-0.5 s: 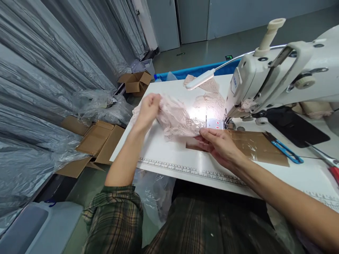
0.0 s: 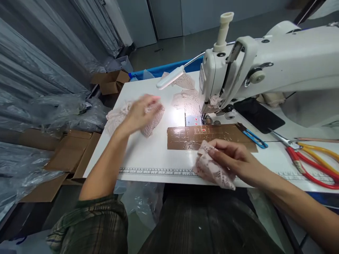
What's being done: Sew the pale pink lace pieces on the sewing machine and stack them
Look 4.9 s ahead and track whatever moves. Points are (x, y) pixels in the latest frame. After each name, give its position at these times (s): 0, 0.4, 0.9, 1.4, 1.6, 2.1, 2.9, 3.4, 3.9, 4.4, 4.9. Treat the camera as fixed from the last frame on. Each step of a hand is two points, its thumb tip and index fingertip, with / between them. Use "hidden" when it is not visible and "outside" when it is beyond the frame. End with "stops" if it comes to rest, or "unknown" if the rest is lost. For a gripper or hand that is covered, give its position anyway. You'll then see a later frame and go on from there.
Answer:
pale pink lace piece: (212, 168) (217, 199) (206, 147) (209, 149) (210, 150) (194, 151) (188, 143) stops
left hand: (163, 110)/(159, 103) (202, 194)/(193, 201) (181, 129)/(181, 125) (195, 160)/(196, 151) (196, 159)/(198, 145) (186, 131)/(190, 128) (185, 137)/(177, 120) (183, 137)/(179, 123) (184, 137)/(179, 124) (183, 136)/(179, 124) (182, 135)/(178, 123)
right hand: (208, 153)/(205, 159) (234, 187)/(230, 186) (215, 139)/(213, 136) (223, 130)/(222, 125) (227, 135)/(225, 132) (192, 130)/(191, 127) (206, 134)/(199, 127) (207, 137)/(198, 132) (208, 138)/(197, 133) (210, 144)/(198, 142) (209, 144)/(198, 143)

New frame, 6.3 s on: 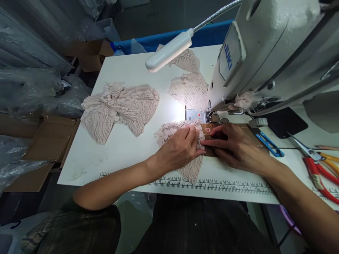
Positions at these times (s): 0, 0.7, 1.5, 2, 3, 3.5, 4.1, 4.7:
pale pink lace piece: (186, 148) (188, 152) (191, 147) (191, 146) (193, 146) (193, 146) (195, 145) (195, 133)
left hand: (206, 155)/(198, 131) (203, 150)/(198, 130) (201, 138)/(204, 124) (199, 137)/(206, 125) (203, 139)/(206, 125) (203, 140)/(208, 124) (204, 142)/(204, 130) (205, 132)/(205, 119)
right hand: (215, 149)/(201, 146) (213, 148)/(200, 145) (218, 139)/(206, 134) (215, 140)/(206, 139) (217, 141)/(204, 136) (217, 142)/(205, 135) (216, 138)/(205, 133) (215, 134)/(206, 128)

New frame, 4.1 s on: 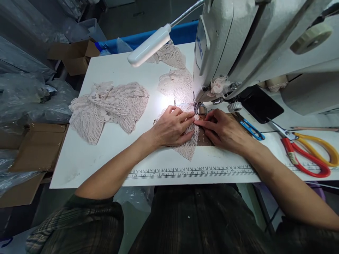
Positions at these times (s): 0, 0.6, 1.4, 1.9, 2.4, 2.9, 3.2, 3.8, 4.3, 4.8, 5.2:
pale pink lace piece: (185, 137) (185, 126) (186, 122) (180, 120) (180, 117) (180, 117) (179, 117) (180, 117) (180, 118) (179, 114) (178, 113)
left hand: (193, 133)/(193, 123) (194, 124)/(193, 112) (187, 125)/(190, 119) (191, 135)/(187, 139) (190, 130)/(191, 129) (193, 138)/(195, 138) (192, 139)/(193, 139) (191, 142)/(190, 143) (191, 144)/(189, 145) (190, 148)/(192, 148) (189, 150)/(192, 144)
right hand: (204, 128)/(194, 125) (203, 125)/(195, 121) (209, 126)/(198, 116) (202, 150)/(199, 138) (204, 136)/(195, 126) (204, 149)/(195, 139) (204, 147)/(195, 139) (208, 128)/(195, 125) (208, 127)/(194, 126) (207, 131)/(195, 130) (207, 129)/(195, 126)

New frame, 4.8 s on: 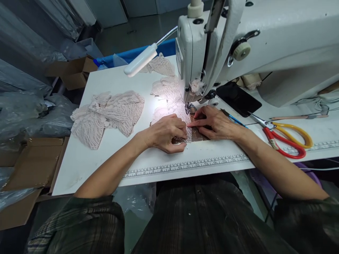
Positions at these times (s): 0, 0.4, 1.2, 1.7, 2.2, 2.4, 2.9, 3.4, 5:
pale pink lace piece: (172, 114) (171, 113) (169, 112) (168, 109) (167, 106) (167, 105) (166, 103) (166, 101) (167, 104)
left hand: (183, 144)/(185, 144) (183, 146)/(186, 141) (185, 140)/(187, 130) (185, 136)/(187, 123) (185, 133)/(187, 121) (185, 132)/(187, 119) (186, 131)/(185, 115) (185, 130)/(187, 113) (83, 100)/(89, 106)
right hand: (198, 128)/(187, 128) (198, 126)/(188, 125) (197, 124)/(186, 121) (196, 124)/(187, 118) (195, 125)/(186, 120) (194, 123)/(186, 118) (197, 115)/(194, 121) unknown

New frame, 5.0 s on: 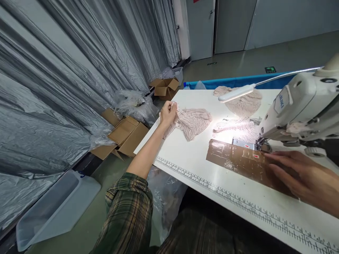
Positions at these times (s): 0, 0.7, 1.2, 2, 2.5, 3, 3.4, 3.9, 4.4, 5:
pale pink lace piece: (237, 129) (237, 129) (237, 129) (240, 120) stops
pale pink lace piece: (183, 120) (250, 241) (246, 175) (247, 169) (254, 170) (234, 167) stops
left hand: (176, 104)/(175, 109) outside/(300, 232) (238, 154)/(238, 145) (240, 134)/(243, 130) (244, 147)/(244, 145) (238, 159)/(235, 145) (236, 158)/(233, 144) (237, 158)/(230, 141) (236, 157)/(230, 143) (233, 156)/(230, 142)

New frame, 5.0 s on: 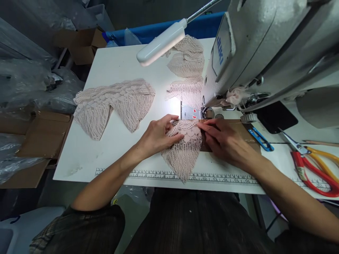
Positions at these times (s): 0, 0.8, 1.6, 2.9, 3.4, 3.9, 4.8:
pale pink lace piece: (184, 146) (184, 146) (183, 149) (186, 143) (186, 141) (188, 136) (186, 124)
left hand: (183, 137)/(178, 121) (185, 138)/(180, 120) (196, 136)/(196, 134) (196, 131)/(202, 121) (199, 133)/(202, 125) (200, 128)/(201, 117) (192, 108)/(193, 103)
right hand: (209, 135)/(196, 125) (212, 145)/(196, 142) (210, 147)/(194, 144) (211, 137)/(199, 133) (211, 138)/(198, 133) (211, 133)/(199, 126) (211, 136)/(198, 130)

